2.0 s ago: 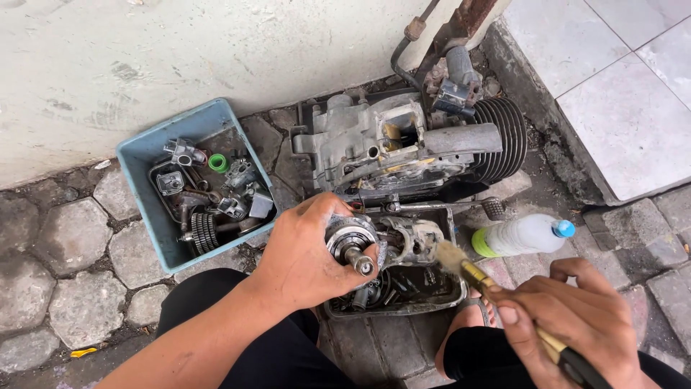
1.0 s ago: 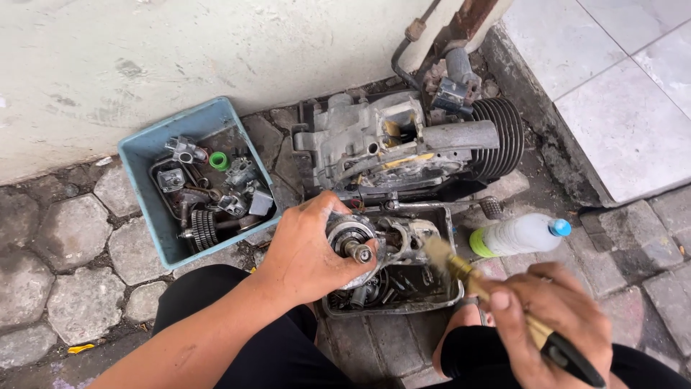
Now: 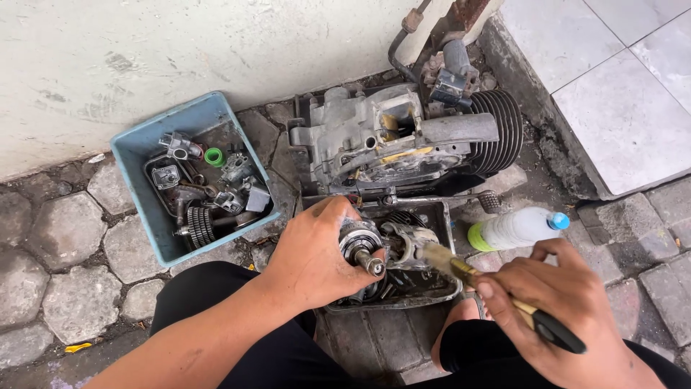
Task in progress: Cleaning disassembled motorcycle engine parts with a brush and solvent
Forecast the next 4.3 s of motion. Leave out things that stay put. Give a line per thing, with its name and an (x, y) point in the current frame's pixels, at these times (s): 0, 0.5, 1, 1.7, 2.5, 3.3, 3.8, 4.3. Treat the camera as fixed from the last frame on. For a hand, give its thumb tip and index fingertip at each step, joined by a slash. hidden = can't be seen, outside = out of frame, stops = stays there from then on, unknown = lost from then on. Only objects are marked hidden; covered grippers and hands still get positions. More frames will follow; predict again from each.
metal crankshaft with attached piston: (381, 247) (380, 248) (381, 249) (358, 186) (383, 203) (362, 212) stops
wooden paintbrush with black handle tip: (499, 294) (494, 294) (517, 315) (516, 232) (523, 266) (486, 281) (479, 282) (477, 275)
left hand: (383, 254)/(354, 220) (380, 254)/(352, 223) (384, 258)/(351, 223) (329, 178)/(318, 193) (356, 192)/(353, 213) (325, 205)/(338, 211) (329, 206)/(344, 212) (327, 207)/(344, 210)
right hand: (482, 285)/(484, 292) (478, 282)/(480, 293) (499, 312)/(488, 310) (509, 243)/(522, 230) (513, 261)/(513, 253) (466, 276)/(467, 286) (455, 286)/(457, 275) (455, 283)/(463, 285)

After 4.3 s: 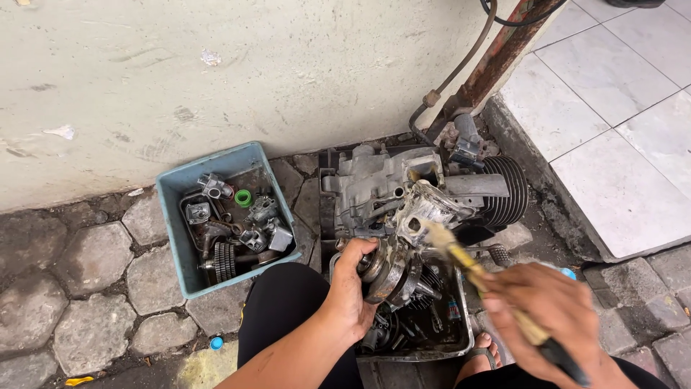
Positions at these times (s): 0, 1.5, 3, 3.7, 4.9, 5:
wooden paintbrush with black handle tip: (503, 299) (498, 320) (518, 293) (499, 312) (453, 325) (436, 356)
left hand: (371, 242)/(384, 247) (383, 249)/(386, 255) (361, 243)/(378, 248) (377, 249)/(366, 255) (364, 242)/(374, 251) (363, 244)/(376, 249)
right hand: (486, 305)/(492, 308) (482, 328)/(491, 324) (521, 293)/(513, 285) (489, 294)/(487, 305) (463, 327)/(469, 323) (429, 365)/(447, 363)

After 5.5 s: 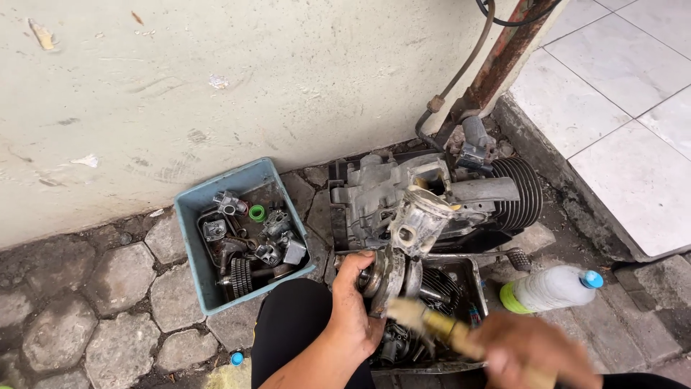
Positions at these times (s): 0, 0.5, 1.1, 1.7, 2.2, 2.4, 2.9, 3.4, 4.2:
wooden paintbrush with black handle tip: (480, 348) (510, 274) (500, 295) (504, 327) (452, 363) (466, 336) (442, 349) (412, 382) (519, 342)
left hand: (368, 256)/(380, 260) (365, 260)/(387, 256) (367, 259)/(381, 260) (359, 256)/(363, 262) (377, 263)/(377, 267) (371, 260)/(373, 271) (373, 258)/(371, 272) (368, 253)/(380, 258) (373, 255)/(387, 261)
right hand: (471, 347)/(478, 340) (520, 258)/(491, 266) (512, 275)/(484, 281) (506, 317)/(487, 309) outside/(468, 388) (461, 356)/(470, 356) (433, 384)/(447, 380) outside (517, 344)/(503, 345)

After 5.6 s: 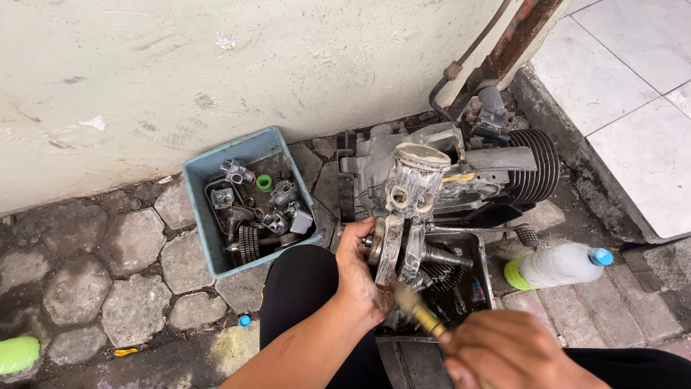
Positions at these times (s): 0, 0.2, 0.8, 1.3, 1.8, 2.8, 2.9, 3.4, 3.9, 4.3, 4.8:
metal crankshaft with attached piston: (406, 225) (402, 222) (400, 220) (410, 225) (401, 231) (406, 243) (407, 243) (404, 238) (400, 232) (399, 230) (398, 227)
wooden paintbrush with black handle tip: (445, 339) (445, 336) (433, 326) (553, 254) (563, 262) (538, 269) (545, 270) (550, 292) (540, 276) (538, 281) (510, 324)
left hand: (368, 221)/(386, 234) (368, 220)/(389, 229) (369, 220)/(407, 219) (375, 223)/(400, 226) (374, 224)/(421, 217) (379, 231)/(427, 227) (380, 233)/(426, 230) (376, 229)/(415, 234) (374, 226)/(423, 222) (373, 226)/(408, 226) (370, 224)/(418, 217)
right hand: (444, 367)/(457, 363) (443, 372)/(449, 345) (432, 357)/(437, 335) (549, 250)/(534, 238) (556, 269)/(574, 245) (529, 279)/(533, 269) (547, 282)/(551, 269) (541, 311)/(561, 307) (527, 286)/(541, 279) (528, 296)/(546, 289) (507, 342)/(520, 341)

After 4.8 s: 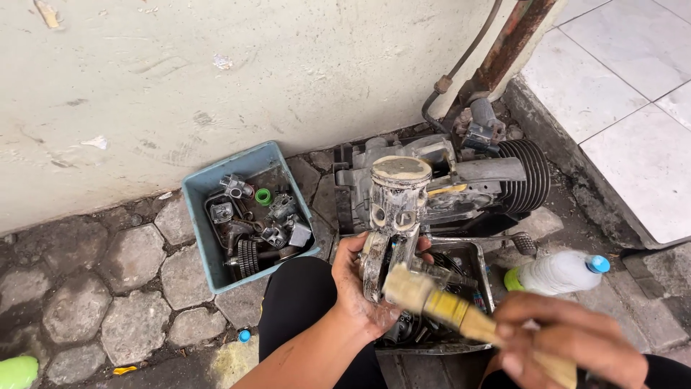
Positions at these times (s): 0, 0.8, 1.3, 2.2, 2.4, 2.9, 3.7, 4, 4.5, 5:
metal crankshaft with attached piston: (392, 238) (372, 236) (374, 236) (380, 231) (381, 229) (394, 241) (393, 240) (384, 236) (388, 238) (393, 238)
wooden paintbrush with black handle tip: (502, 333) (494, 286) (466, 331) (514, 333) (546, 331) (528, 280) (530, 264) (509, 260) (548, 276) (502, 308)
left hand: (365, 235)/(412, 228) (351, 237)/(373, 231) (348, 234)/(381, 222) (353, 230)/(390, 221) (354, 229)/(392, 218) (367, 236)/(402, 227) (370, 235)/(404, 220) (363, 233)/(398, 219) (361, 235)/(397, 224) (365, 234)/(401, 230)
right hand: (499, 351)/(512, 350) (495, 295)/(492, 295) (467, 346)/(467, 345) (507, 342)/(499, 319) (542, 323)/(536, 339) (537, 261)/(510, 271) (559, 243)/(522, 255) (537, 241)/(504, 253) (622, 268)/(565, 271) (510, 350)/(508, 321)

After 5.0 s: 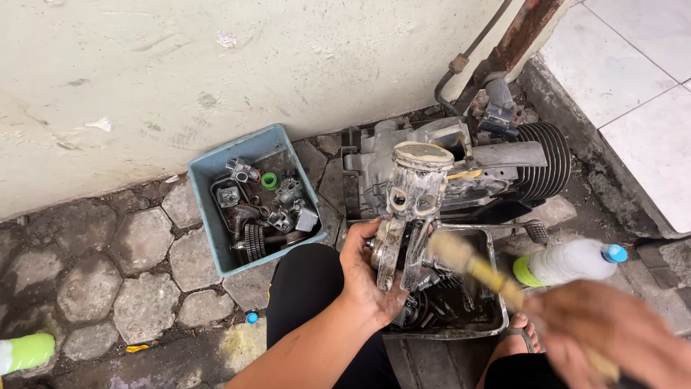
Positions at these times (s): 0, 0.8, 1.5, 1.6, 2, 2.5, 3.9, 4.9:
metal crankshaft with attached piston: (407, 225) (422, 228) (418, 225) (416, 225) (411, 224) (411, 227) (391, 209) (477, 280)
wooden paintbrush with black handle tip: (524, 303) (559, 282) (569, 281) (548, 306) (540, 303) (550, 275) (489, 332) (580, 299)
left hand: (378, 220)/(416, 217) (388, 223)/(409, 223) (386, 221)/(408, 227) (385, 220)/(408, 227) (381, 220)/(401, 227) (381, 222)/(398, 227) (365, 215)/(407, 207) (448, 272)/(447, 255)
right hand: (531, 346)/(530, 316) (575, 298)/(544, 295) (573, 294)/(547, 276) (557, 307)/(538, 298) (548, 301)/(514, 288) (570, 269)/(529, 258) (489, 356)/(474, 322) (526, 276)/(502, 246)

